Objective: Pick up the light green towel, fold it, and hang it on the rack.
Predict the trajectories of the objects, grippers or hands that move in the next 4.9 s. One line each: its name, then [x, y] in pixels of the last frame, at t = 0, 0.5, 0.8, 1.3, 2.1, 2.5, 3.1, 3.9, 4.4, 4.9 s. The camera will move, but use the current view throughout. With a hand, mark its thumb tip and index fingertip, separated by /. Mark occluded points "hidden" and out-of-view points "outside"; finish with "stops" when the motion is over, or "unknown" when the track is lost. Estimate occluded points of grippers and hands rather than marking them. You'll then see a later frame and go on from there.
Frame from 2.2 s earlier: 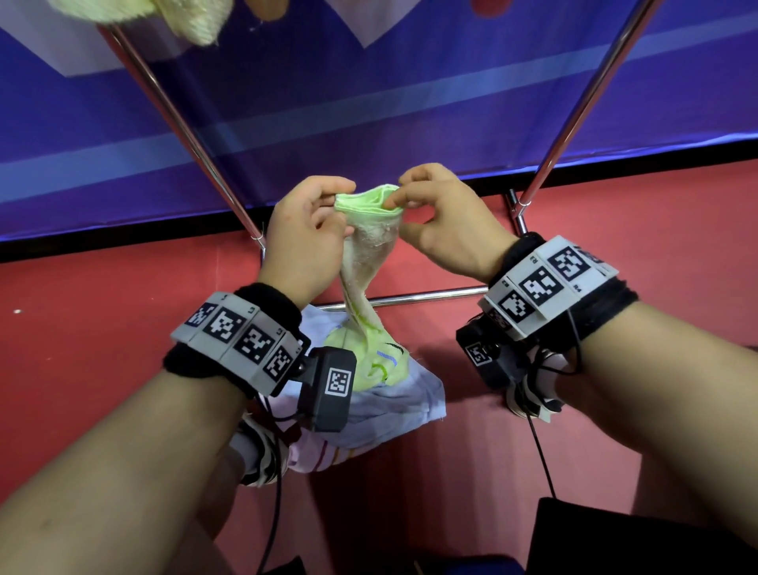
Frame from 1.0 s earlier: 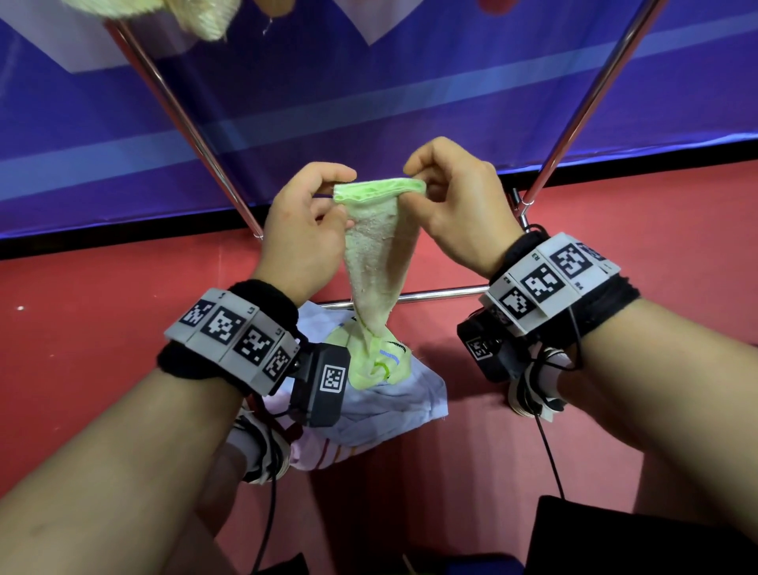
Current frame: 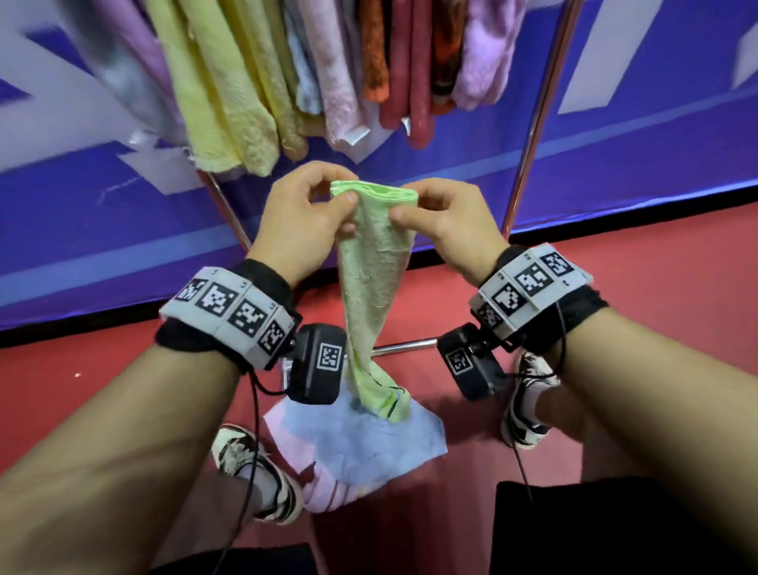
light green towel: [371, 296] [319, 260] [310, 381] [403, 394] [457, 316] [436, 358] [487, 235] [485, 259] [430, 250] [400, 134]
right hand: [389, 217]/[390, 201] outside unknown

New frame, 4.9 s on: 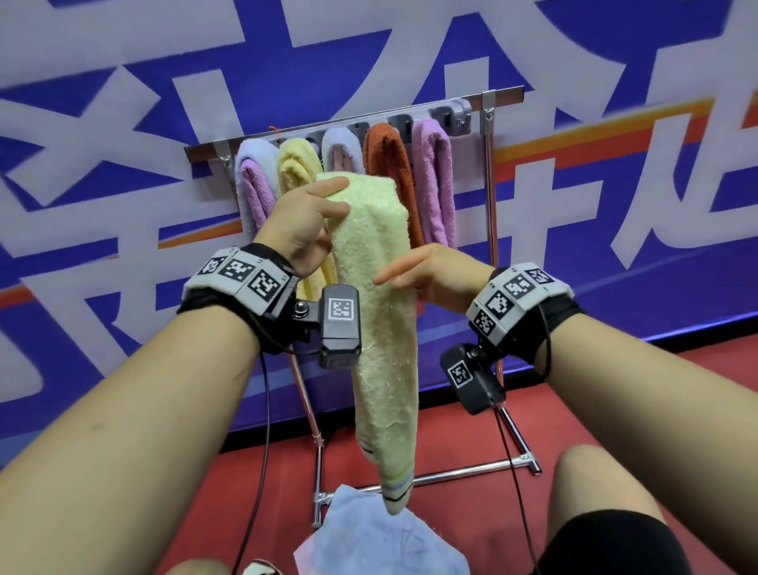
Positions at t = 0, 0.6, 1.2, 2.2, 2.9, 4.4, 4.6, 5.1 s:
light green towel: [385, 320] [407, 371] [398, 316] [386, 322] [420, 291] [456, 276] [464, 262] [516, 227]
left hand: [347, 215]/[350, 186] [385, 276]/[369, 232] [369, 253]/[376, 224] [344, 242]/[336, 198] [409, 230]/[415, 205] [440, 189]/[447, 197] [456, 163]/[465, 180] [506, 137]/[516, 147]
right hand: [394, 289]/[375, 284] [408, 253]/[386, 217] [409, 230]/[397, 192] [372, 202]/[357, 189] [452, 202]/[428, 226] [466, 166]/[446, 202] [475, 148]/[451, 175] [528, 118]/[508, 139]

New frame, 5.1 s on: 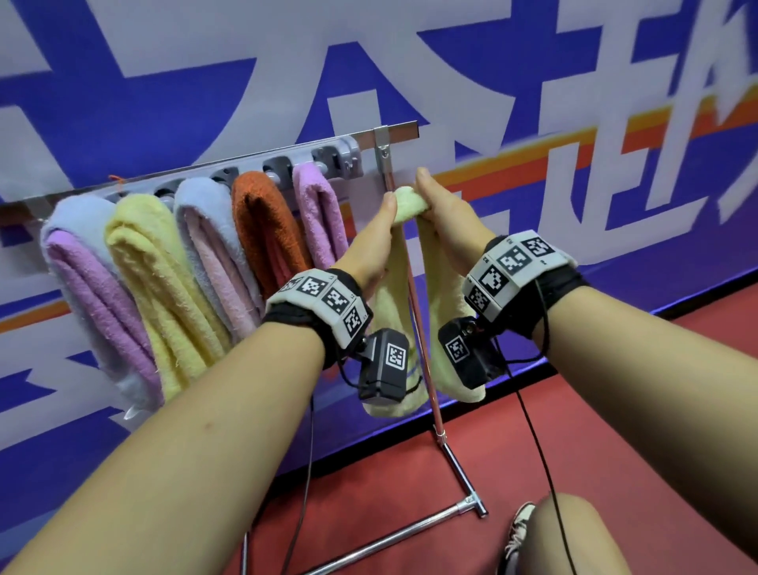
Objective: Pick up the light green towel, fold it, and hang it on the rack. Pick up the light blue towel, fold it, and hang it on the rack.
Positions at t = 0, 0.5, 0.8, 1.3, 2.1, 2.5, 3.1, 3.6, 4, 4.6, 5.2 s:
light green towel: [417, 290] [387, 228] [379, 210] [380, 223] [380, 237] [379, 237] [362, 255] stops
left hand: [389, 195]/[406, 199] [375, 157]/[366, 149] [353, 128]/[346, 143] [350, 152]/[355, 155] [357, 191]/[358, 201] [358, 192]/[363, 204] [363, 215]/[364, 215] [307, 255]/[299, 226] [222, 280]/[215, 243] [196, 389]/[197, 367] [251, 486]/[250, 479]
right hand: [409, 174]/[389, 198] [384, 119]/[367, 145] [371, 110]/[350, 134] [374, 144]/[365, 172] [381, 172]/[380, 188] [379, 176]/[375, 200] [387, 192]/[375, 213] [356, 232]/[349, 232] [286, 248]/[281, 250] [255, 365]/[248, 376] [288, 461]/[289, 466]

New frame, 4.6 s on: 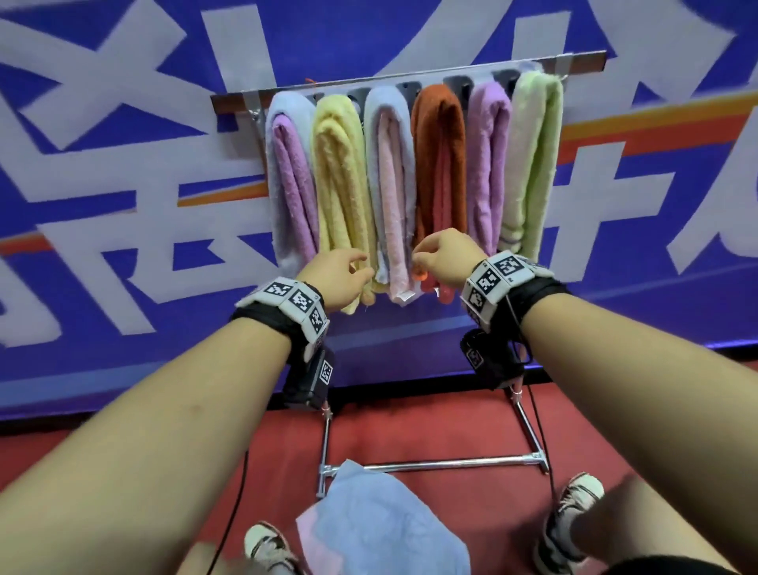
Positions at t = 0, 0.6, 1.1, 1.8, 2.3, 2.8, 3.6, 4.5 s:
light blue towel: [385, 525] [385, 525] [385, 525] [385, 525] [355, 491] [361, 472] [400, 463] [410, 428]
left hand: [370, 267]/[366, 253] [363, 375]/[360, 371] [338, 464]/[337, 466] [341, 516]/[332, 518] [341, 513]/[336, 511] [353, 466]/[358, 470] [395, 356]/[402, 359] [378, 412]/[389, 407]
right hand: [419, 259]/[410, 269] [397, 364]/[398, 368] [382, 442]/[378, 447] [375, 509]/[372, 513] [383, 519]/[379, 517] [380, 472]/[379, 462] [411, 361]/[411, 367] [433, 366]/[430, 369]

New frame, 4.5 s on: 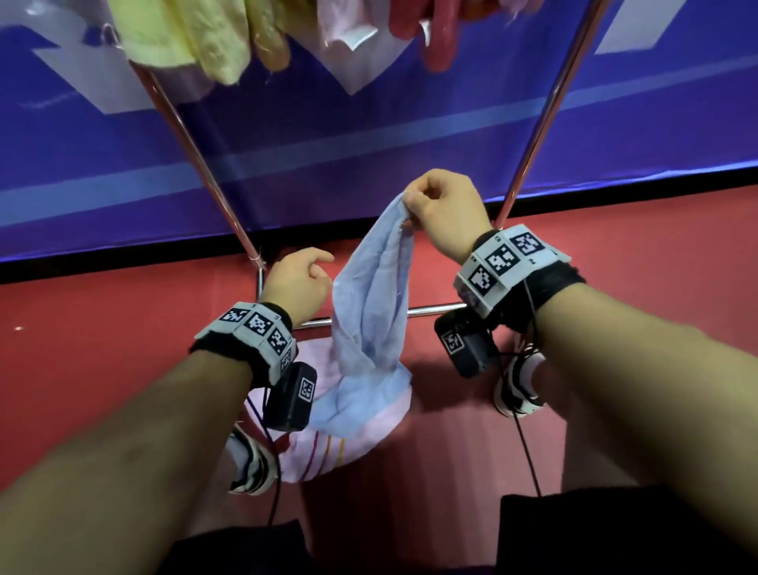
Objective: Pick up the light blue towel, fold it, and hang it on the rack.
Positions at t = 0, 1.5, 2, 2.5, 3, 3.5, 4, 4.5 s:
light blue towel: [370, 320] [366, 321] [370, 308] [357, 324] [362, 322] [373, 303] [370, 325] [370, 334]
left hand: [316, 272]/[334, 262] [348, 254]/[347, 212] [328, 289]/[331, 247] [332, 236]/[345, 228] [357, 259]/[360, 230] [332, 251]/[338, 231] [348, 243]/[360, 232] [351, 254]/[355, 219]
right hand: [407, 197]/[404, 203] [378, 219]/[371, 216] [420, 184]/[412, 181] [364, 234]/[350, 208] [371, 222]/[362, 227] [411, 202]/[402, 209] [367, 230]/[358, 209] [360, 252]/[355, 255]

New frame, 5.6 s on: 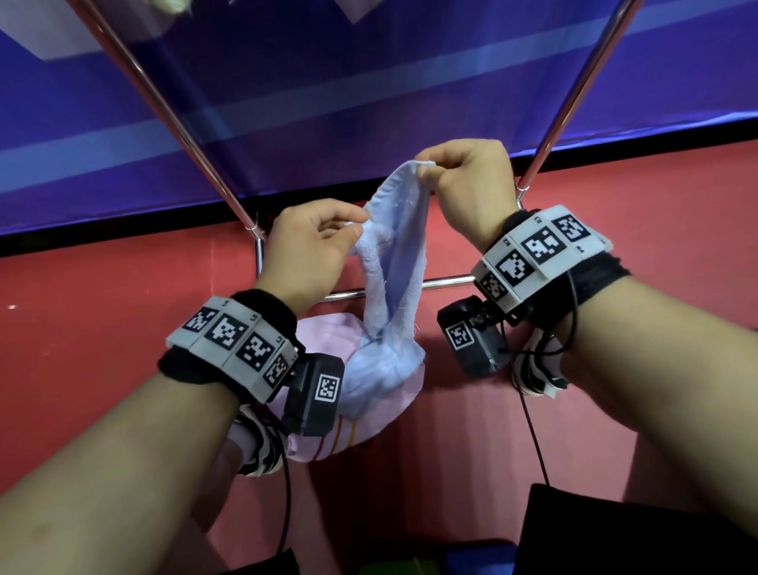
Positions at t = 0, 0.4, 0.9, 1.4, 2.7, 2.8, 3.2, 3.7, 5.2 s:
light blue towel: [391, 296] [387, 307] [384, 310] [384, 309] [370, 309] [369, 307] [360, 297] [363, 294] [371, 284]
left hand: [357, 225]/[369, 213] [356, 224]/[373, 207] [362, 218]/[369, 213] [363, 219]/[374, 203] [321, 217]/[340, 201] [308, 213]/[330, 197] [277, 199]/[295, 174] [267, 195]/[282, 171] [262, 191]/[275, 171]
right hand: [421, 170]/[409, 169] [382, 209]/[376, 213] [377, 221]/[376, 221] [378, 224]/[371, 224] [363, 254]/[344, 205] [371, 253]/[350, 217] [396, 254]/[378, 249] [414, 257]/[382, 212] [435, 212]/[420, 212]

